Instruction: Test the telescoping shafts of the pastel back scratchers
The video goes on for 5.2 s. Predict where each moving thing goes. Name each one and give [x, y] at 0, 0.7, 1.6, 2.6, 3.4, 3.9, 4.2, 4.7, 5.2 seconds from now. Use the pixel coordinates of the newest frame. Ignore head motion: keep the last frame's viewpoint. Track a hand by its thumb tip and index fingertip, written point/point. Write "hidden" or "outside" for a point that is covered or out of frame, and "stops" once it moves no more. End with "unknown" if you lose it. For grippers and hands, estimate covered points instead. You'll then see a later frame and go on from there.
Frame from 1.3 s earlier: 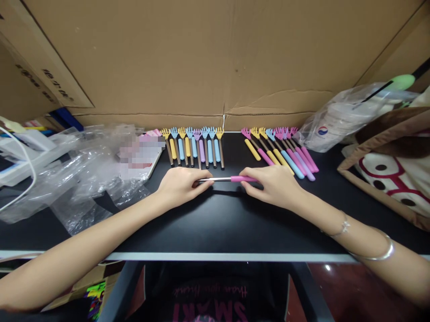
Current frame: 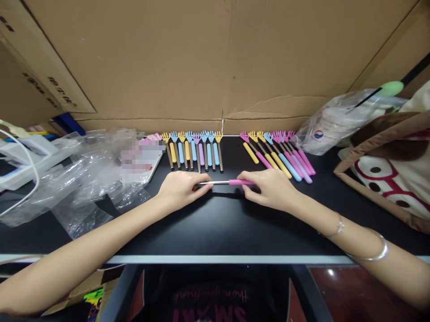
right hand: [244, 186]/[238, 184] [244, 185]/[238, 185] [245, 187]/[238, 185] [244, 187]/[239, 186] [245, 187]/[238, 185] [238, 186]/[237, 183] [239, 186]/[236, 182] [241, 190]/[239, 195] [241, 184]/[242, 189]

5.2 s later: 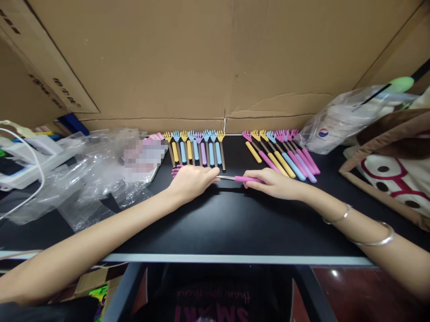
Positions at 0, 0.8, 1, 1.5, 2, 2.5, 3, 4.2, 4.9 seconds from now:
pink telescoping back scratcher: [227, 178] [229, 176] [228, 172] [222, 168] [219, 172] [220, 174] [221, 174] [227, 178] [226, 183]
left hand: [218, 178]/[209, 177] [224, 176]/[215, 187] [223, 173]/[215, 184] [214, 169]/[209, 170] [211, 172]/[205, 172] [215, 176]/[205, 177] [216, 176]/[207, 178] [202, 181]/[200, 178] [204, 186]/[202, 181]
right hand: [244, 183]/[244, 188] [245, 175]/[253, 174] [242, 175]/[251, 172] [251, 172]/[251, 171] [244, 181]/[244, 185] [244, 181]/[246, 185] [245, 178]/[248, 178] [260, 180]/[262, 178] [258, 186]/[259, 182]

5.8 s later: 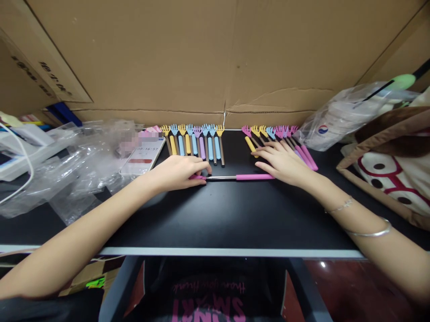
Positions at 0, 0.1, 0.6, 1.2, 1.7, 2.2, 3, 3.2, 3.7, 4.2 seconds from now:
pink telescoping back scratcher: [226, 178] [226, 178] [226, 177] [226, 178] [226, 178] [227, 178] [230, 179] [230, 180] [233, 178] [236, 165]
loose yellow handle grip: [251, 146] [248, 146] [226, 153] [255, 152] stops
left hand: [204, 180]/[206, 174] [204, 179]/[207, 174] [205, 180]/[206, 175] [206, 180]/[207, 175] [204, 179]/[204, 177] [205, 178]/[203, 177] [216, 178]/[209, 176] [217, 179]/[209, 177] [215, 178]/[209, 176] [209, 168]/[200, 167]
right hand: [256, 162]/[252, 155] [253, 164]/[248, 156] [251, 173]/[245, 168] [254, 179]/[253, 177] [255, 180]/[256, 178] [255, 181]/[250, 179] [243, 183]/[249, 182] [244, 184]/[251, 184] [249, 182]/[254, 182] [265, 169]/[266, 169]

